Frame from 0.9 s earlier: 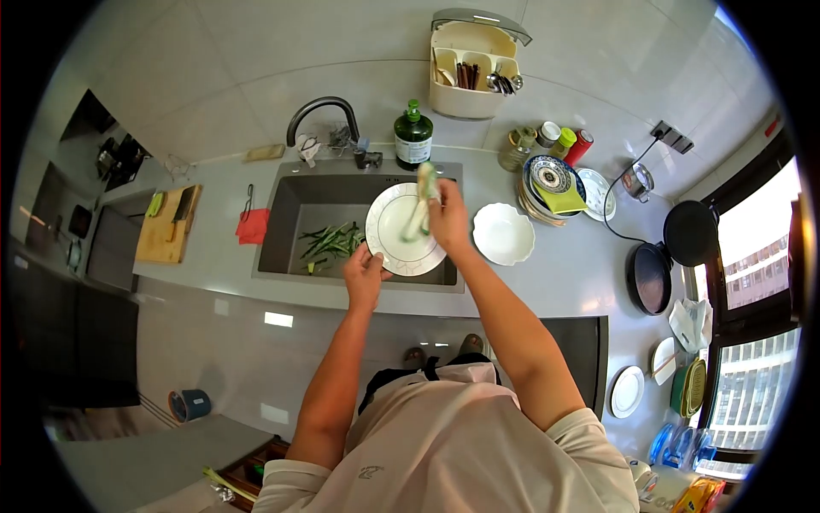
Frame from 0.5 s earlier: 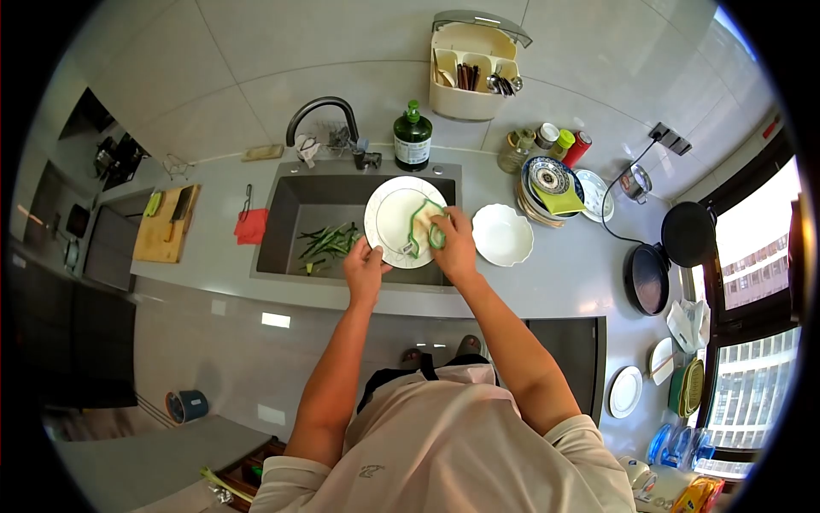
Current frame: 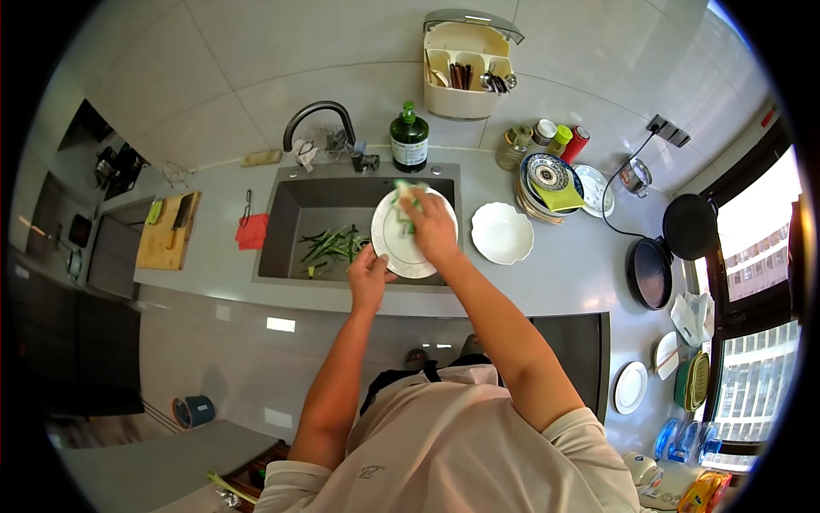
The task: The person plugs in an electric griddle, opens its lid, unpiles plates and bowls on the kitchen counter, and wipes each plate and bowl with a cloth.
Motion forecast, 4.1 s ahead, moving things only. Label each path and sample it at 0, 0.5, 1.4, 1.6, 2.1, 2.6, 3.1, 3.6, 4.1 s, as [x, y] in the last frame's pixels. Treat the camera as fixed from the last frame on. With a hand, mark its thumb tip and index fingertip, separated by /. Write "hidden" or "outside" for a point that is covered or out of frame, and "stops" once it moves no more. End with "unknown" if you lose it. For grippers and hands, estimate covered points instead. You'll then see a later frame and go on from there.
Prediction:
round white plate with thin rim lines: [414, 232] [427, 234] [540, 251] [587, 272] [631, 333] stops
white cloth with green trim: [409, 206] [395, 225] [568, 276] [597, 317] [653, 366] [653, 360] [663, 366] [707, 389] [701, 392]
left hand: [384, 256]/[385, 243] [391, 257]/[392, 242] [510, 263]/[513, 253] [566, 281]/[568, 270] [620, 332]/[622, 328] [614, 327]/[614, 324] [626, 329]/[632, 312] [686, 382]/[692, 374] [684, 385]/[691, 375]
right hand: [422, 222]/[404, 201] [411, 242]/[391, 221] [567, 274]/[569, 272] [596, 316]/[594, 313] [648, 366]/[647, 367] [647, 361]/[645, 362] [657, 368]/[655, 370] [699, 392]/[700, 393] [689, 401]/[691, 402]

